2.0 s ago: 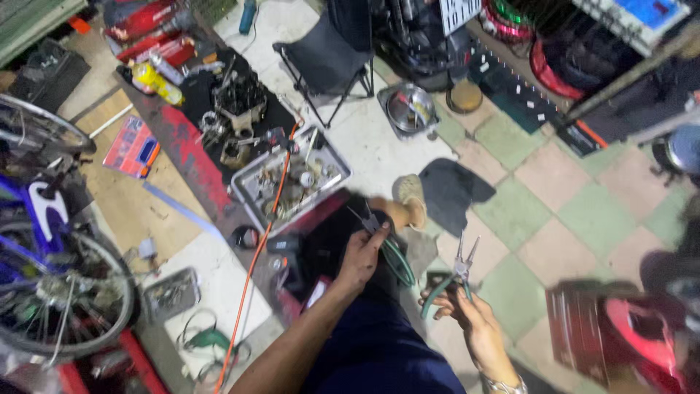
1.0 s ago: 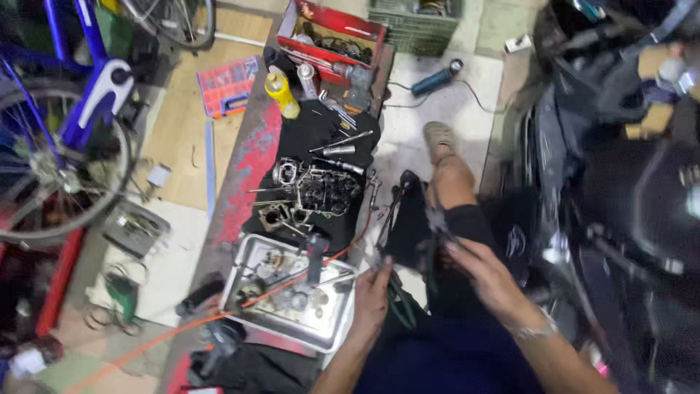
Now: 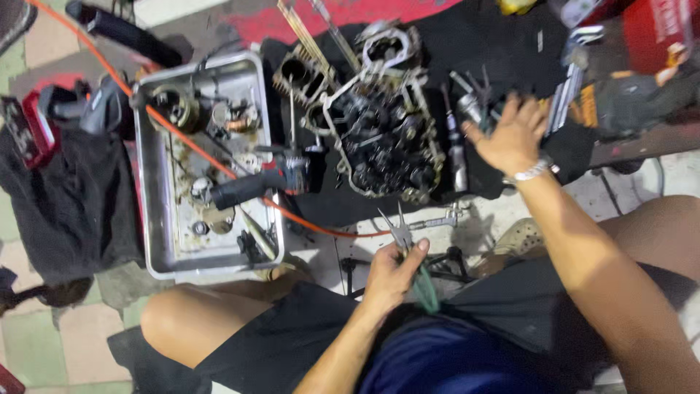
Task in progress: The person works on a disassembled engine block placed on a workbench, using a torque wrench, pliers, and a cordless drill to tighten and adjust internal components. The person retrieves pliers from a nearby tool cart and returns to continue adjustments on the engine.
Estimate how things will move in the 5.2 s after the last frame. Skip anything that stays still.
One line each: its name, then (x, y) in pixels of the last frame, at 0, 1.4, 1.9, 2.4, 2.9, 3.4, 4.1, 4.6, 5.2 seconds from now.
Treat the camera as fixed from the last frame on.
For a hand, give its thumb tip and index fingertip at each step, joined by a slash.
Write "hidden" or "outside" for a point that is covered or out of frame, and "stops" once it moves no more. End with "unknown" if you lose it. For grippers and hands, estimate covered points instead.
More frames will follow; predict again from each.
green-handled snap ring pliers: (413, 260) (407, 232) (402, 216) (403, 217) (406, 214) (414, 215) (408, 211) (414, 209) (400, 209)
green-handled snap ring pliers: (491, 107) (413, 129) stops
left hand: (424, 244)/(423, 256) (404, 232)/(416, 222) (396, 249)/(395, 236) (387, 258)/(391, 226) (382, 254)/(385, 218) (399, 260)/(386, 229) (394, 247)/(376, 226) (390, 245)/(372, 222) (392, 241)/(373, 222)
right hand: (464, 130)/(512, 94) (418, 257)/(422, 239) (425, 218)/(434, 213) (426, 219)/(433, 213) (441, 221)/(445, 212) (450, 226)/(452, 220) (447, 217)/(456, 207) (466, 214)/(475, 208) (417, 240)/(422, 204)

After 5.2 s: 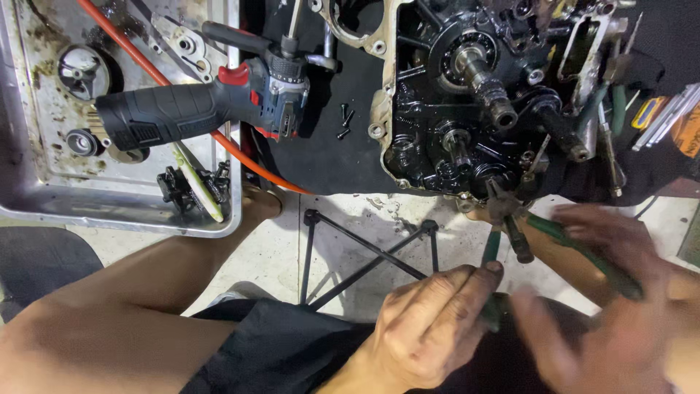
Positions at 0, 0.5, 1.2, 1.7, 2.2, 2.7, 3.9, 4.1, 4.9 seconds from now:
green-handled snap ring pliers: (516, 232) (496, 242) (497, 241) (488, 264) (480, 257) (487, 265) (489, 248) (487, 248) (461, 259)
open engine block: (472, 93) (472, 93) (472, 93) (472, 93) (472, 93) (472, 93) (494, 33) (485, 33) (459, 67)
left hand: (499, 295)/(491, 264) (456, 298)/(476, 271) (454, 296)/(479, 275) (466, 307)/(474, 283) (476, 298)/(467, 283) (470, 314)/(490, 291) (502, 148)/(474, 168) (508, 146)/(479, 167) (447, 285)/(424, 266)
right hand: (513, 283)/(562, 231) (456, 312)/(566, 249) (472, 308)/(568, 250) (473, 303)/(519, 289) (523, 324)/(532, 282) (483, 262)/(459, 270) (488, 254)/(463, 253) (488, 253)/(462, 252) (460, 267)/(432, 263)

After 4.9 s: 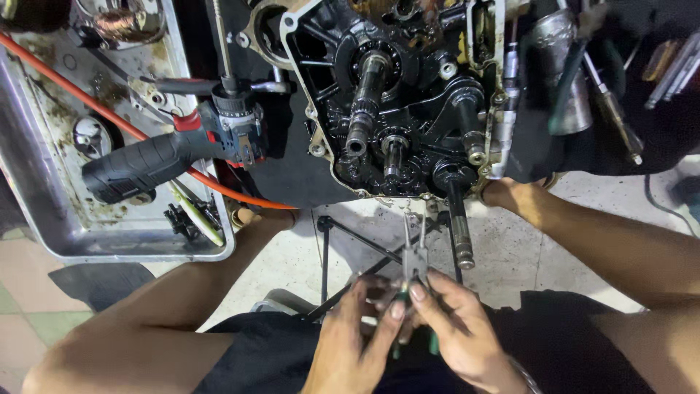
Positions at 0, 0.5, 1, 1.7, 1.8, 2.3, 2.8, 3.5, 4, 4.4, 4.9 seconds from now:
green-handled snap ring pliers: (416, 282) (408, 269) (408, 263) (403, 263) (403, 266) (399, 269) (412, 283) (414, 284) (414, 286) (387, 272) (397, 270)
open engine block: (399, 93) (399, 93) (399, 93) (399, 93) (399, 93) (370, 166) (378, 170) (380, 168) (377, 166) (341, 162) (351, 162)
left hand: (396, 308)/(382, 289) (381, 297)/(374, 263) (386, 299)/(375, 269) (382, 303)/(374, 268) (378, 302)/(372, 275) (373, 334)/(360, 296) (378, 334)/(379, 283) (382, 328)/(383, 294) (391, 326)/(395, 304) (387, 320)/(381, 282) (392, 322)/(389, 282)
right hand: (414, 290)/(393, 287) (437, 326)/(443, 269) (418, 312)/(429, 276) (444, 293)/(447, 275) (439, 302)/(443, 279) (378, 383)/(340, 354) (374, 297)/(401, 297) (394, 305)/(418, 308) (374, 312)/(392, 303) outside/(347, 379) (399, 385)/(349, 374)

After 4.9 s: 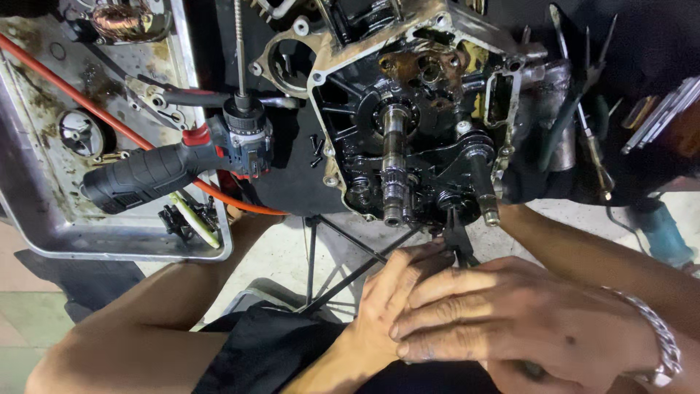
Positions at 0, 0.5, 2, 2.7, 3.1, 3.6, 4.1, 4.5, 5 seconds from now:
green-handled snap ring pliers: (458, 247) (450, 240) (449, 249) (444, 253) (444, 250) (460, 274) (451, 273) (436, 293) (521, 164)
green-handled snap ring pliers: (586, 85) (586, 85) (586, 85) (586, 85) (586, 85) (586, 85) (586, 85) (586, 85) (577, 23)
open engine block: (411, 123) (400, 125) (399, 126) (396, 133) (396, 127) (471, 94) stops
metal cylinder tube: (559, 118) (559, 118) (559, 118) (559, 118) (559, 118) (559, 118) (559, 118) (559, 118) (574, 59)
left hand: (444, 301)/(443, 259) (445, 305)/(446, 266) (445, 308)/(455, 271) (436, 311)/(445, 277) (429, 293)/(438, 268) (440, 309)/(432, 272) (457, 220)/(465, 246) (445, 257)/(454, 272) (540, 152)/(490, 142)
right hand: (477, 372)/(415, 360) (474, 373)/(398, 366) (483, 389)/outside outside/(392, 381) outside/(396, 373) outside (636, 52)/(647, 11) (565, 101)/(593, 83) (556, 106)/(586, 68)

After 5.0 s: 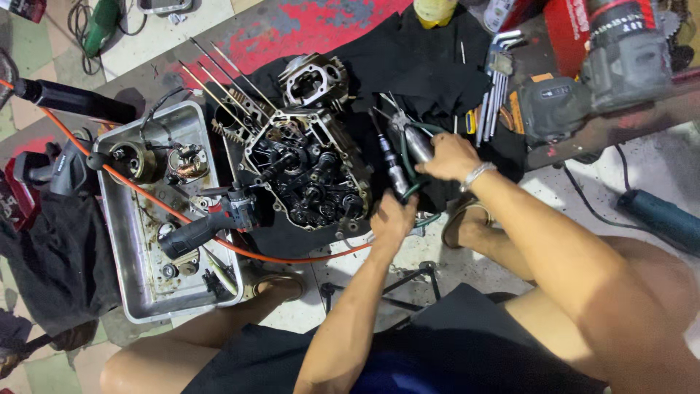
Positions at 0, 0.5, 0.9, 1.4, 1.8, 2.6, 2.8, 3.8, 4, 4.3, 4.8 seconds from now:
green-handled snap ring pliers: (416, 206) (410, 199) (421, 205) (432, 159) (443, 142) (421, 284) (412, 282) (391, 269) (381, 258) (375, 251) (372, 249)
green-handled snap ring pliers: (408, 131) (406, 137) (444, 106) stops
open engine block: (306, 170) (306, 170) (306, 170) (306, 170) (306, 170) (306, 170) (306, 170) (306, 170) (306, 170) (318, 160) (327, 155)
metal cylinder tube: (421, 146) (436, 153) (427, 139) (436, 104) (463, 90) (394, 152) (394, 150) (398, 136) (392, 146) stops
long flat screwdriver: hidden (458, 170) (467, 163) (476, 149) (467, 141) stops
silver impact screwdriver: (389, 156) (400, 131) (425, 123) stops
left hand: (416, 196)/(396, 197) (417, 199)/(406, 206) (425, 186)/(416, 192) (425, 148)/(397, 142) (433, 135)/(422, 123) (417, 269)/(411, 271) (409, 267)/(405, 270) (383, 251)/(393, 265) (372, 248)/(383, 260) (367, 246)/(378, 259) (365, 244)/(376, 256)
right hand: (420, 170)/(437, 147) (448, 153)/(477, 167) (440, 137)/(460, 157) (454, 106)/(457, 122) (470, 98)/(473, 114) (411, 169)/(403, 142) (413, 166)/(401, 141) (413, 142)/(396, 110) (394, 168)/(398, 119) (345, 213)/(349, 200) (360, 202)/(371, 196)

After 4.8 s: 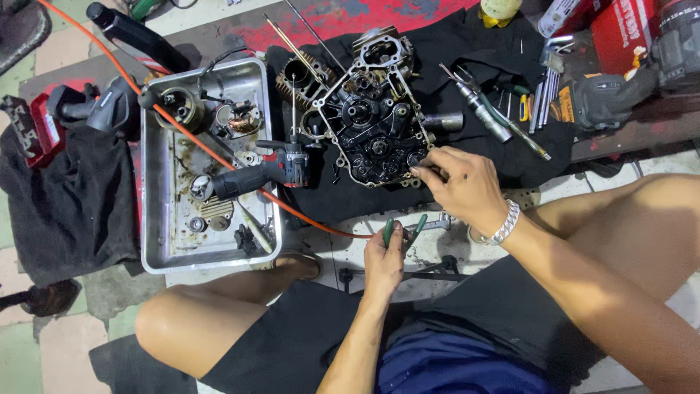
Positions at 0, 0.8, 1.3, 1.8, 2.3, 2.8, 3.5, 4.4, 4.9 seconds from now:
green-handled snap ring pliers: (402, 232) (407, 240) (400, 217) (413, 223) (426, 233) (405, 228) (399, 207) (397, 207) (393, 204)
open engine block: (372, 126) (381, 139) stops
left hand: (397, 226)/(405, 241) (410, 255)/(406, 237) (389, 224)/(380, 208) (393, 227)/(386, 242) (407, 221)/(410, 221) (394, 253)/(393, 229) (389, 237)/(382, 213) (386, 230)/(377, 213) (384, 237)/(377, 209)
right hand: (415, 172)/(426, 168) (417, 225)/(397, 231) (408, 219)/(396, 222) (420, 226)/(409, 232) (434, 234)/(423, 244) (429, 232)/(424, 223) (428, 219)/(432, 201) (434, 211)/(440, 199) (389, 250)/(416, 192)

